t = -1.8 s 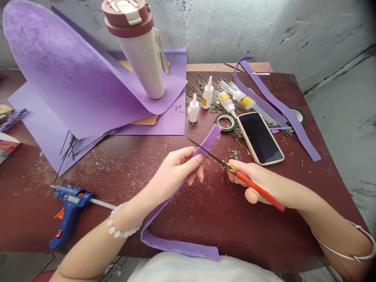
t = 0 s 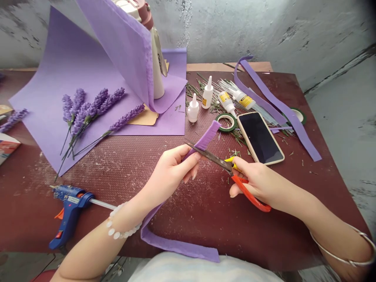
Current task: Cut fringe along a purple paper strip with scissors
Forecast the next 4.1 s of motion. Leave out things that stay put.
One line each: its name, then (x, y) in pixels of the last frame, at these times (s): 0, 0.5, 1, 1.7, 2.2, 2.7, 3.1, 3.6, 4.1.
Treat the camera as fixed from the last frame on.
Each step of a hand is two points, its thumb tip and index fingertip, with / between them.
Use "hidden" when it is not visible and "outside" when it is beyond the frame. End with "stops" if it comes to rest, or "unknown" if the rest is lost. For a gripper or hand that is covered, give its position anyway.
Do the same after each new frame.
left hand: (206, 152)/(195, 167) (203, 149)/(205, 164) (208, 154)/(208, 169) (210, 156)/(207, 168) (201, 148)/(199, 159) (205, 156)/(203, 167) (203, 155)/(201, 166) (205, 154)/(200, 169) (205, 152)/(202, 170)
right hand: (227, 185)/(235, 178) (234, 190)/(242, 188) (244, 196)/(237, 188) (231, 198)/(241, 187) (221, 195)/(233, 172) (216, 199)/(231, 170) (217, 186)/(238, 175) (230, 185)/(240, 182) (239, 196)/(244, 194)

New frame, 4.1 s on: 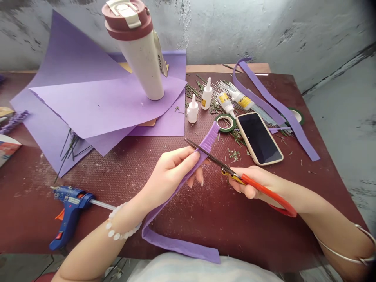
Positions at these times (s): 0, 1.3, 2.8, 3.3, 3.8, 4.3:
left hand: (204, 152)/(201, 170) (205, 153)/(202, 163) (205, 156)/(201, 168) (206, 157)/(202, 169) (208, 156)/(208, 169) (200, 150)/(197, 163)
right hand: (238, 195)/(244, 193) (220, 197)/(235, 173) (220, 192)/(240, 178) (230, 186)/(243, 181) (235, 197)/(247, 188) (230, 202)/(243, 178)

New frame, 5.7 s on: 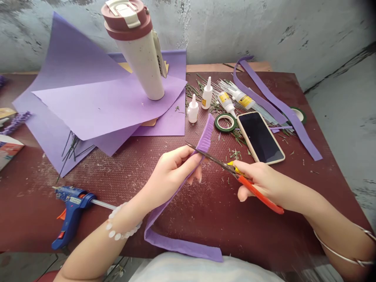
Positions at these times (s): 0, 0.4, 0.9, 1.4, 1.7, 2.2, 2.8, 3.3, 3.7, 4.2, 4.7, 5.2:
right hand: (234, 187)/(243, 184) (234, 195)/(246, 193) (236, 208)/(241, 184) (228, 196)/(238, 176) (230, 190)/(240, 178) (234, 184)/(238, 182) (232, 196)/(246, 188) (224, 199)/(237, 175) (221, 179)/(235, 174) (232, 185)/(241, 184) (239, 196)/(239, 187) (229, 198)/(240, 189)

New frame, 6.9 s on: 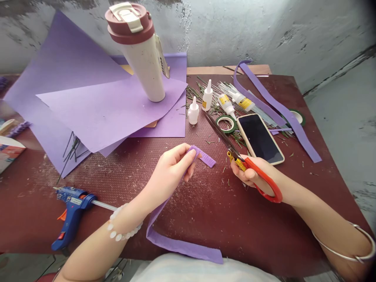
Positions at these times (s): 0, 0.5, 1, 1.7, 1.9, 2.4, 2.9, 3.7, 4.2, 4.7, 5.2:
scissors with red and yellow handles: (239, 157) (236, 158) (236, 158) (225, 160) (228, 158) (228, 161) (231, 163) (232, 166) (238, 171) stops
long purple paper strip: (155, 213) (155, 213) (164, 213) (179, 219) (177, 218) (173, 218) (172, 222) (174, 219) (175, 221) (172, 222) (172, 221)
short fringed purple paper piece: (205, 157) (205, 157) (203, 136) stops
left hand: (200, 149)/(197, 162) (205, 158)/(198, 167) (205, 149)/(200, 155) (204, 159)/(200, 161) (204, 159)/(203, 160) (202, 158)/(198, 162) (206, 160)/(198, 172) (208, 160)/(204, 170) (206, 157)/(209, 172) (204, 156)/(209, 171) (201, 153)/(210, 170)
right hand: (241, 173)/(239, 176) (233, 173)/(237, 176) (227, 176)/(239, 170) (225, 167)/(229, 164) (231, 164)/(230, 162) (234, 167)/(232, 165) (239, 167)/(233, 166) (237, 169)/(238, 173) (236, 183)/(247, 185) stops

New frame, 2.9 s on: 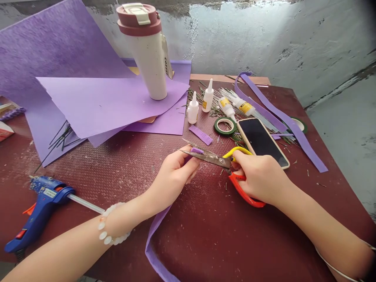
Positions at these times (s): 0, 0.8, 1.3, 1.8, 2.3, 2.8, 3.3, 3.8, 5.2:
scissors with red and yellow handles: (230, 166) (231, 169) (237, 173) (237, 173) (236, 173) (236, 173) (238, 173) (238, 173) (236, 169)
left hand: (203, 155)/(192, 168) (205, 155)/(200, 166) (202, 149)/(205, 166) (200, 149)/(205, 167) (197, 146)/(206, 166) (196, 145)/(205, 165) (198, 145)/(204, 164) (199, 144)/(203, 163) (208, 152)/(198, 162)
right hand: (239, 170)/(232, 169) (236, 172)/(237, 176) (235, 187)/(247, 190) (233, 189)/(247, 187) (235, 190)/(246, 187) (234, 188)/(247, 188) (234, 189)/(248, 187) (233, 189)/(250, 188) (232, 195)/(244, 177)

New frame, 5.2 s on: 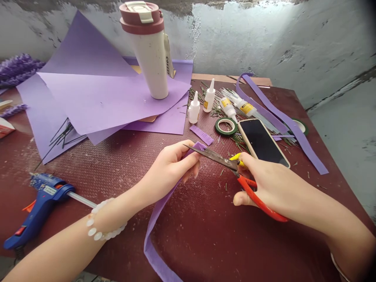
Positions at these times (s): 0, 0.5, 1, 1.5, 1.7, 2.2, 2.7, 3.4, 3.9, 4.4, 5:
left hand: (209, 152)/(199, 161) (209, 154)/(203, 164) (211, 153)/(204, 164) (210, 153)/(203, 166) (208, 154)/(203, 165) (208, 152)/(205, 164) (210, 152)/(207, 170) (212, 151)/(212, 167) (210, 151)/(211, 168) (211, 150)/(202, 162) (207, 150)/(198, 164)
right hand: (232, 196)/(245, 178) (222, 192)/(238, 175) (220, 191)/(241, 177) (217, 185)/(239, 178) (218, 184)/(239, 179) (225, 189)/(240, 186) (242, 213)/(246, 191) (239, 202)/(248, 192) (249, 203)/(249, 192) (230, 207)/(245, 187) (217, 187)/(241, 170)

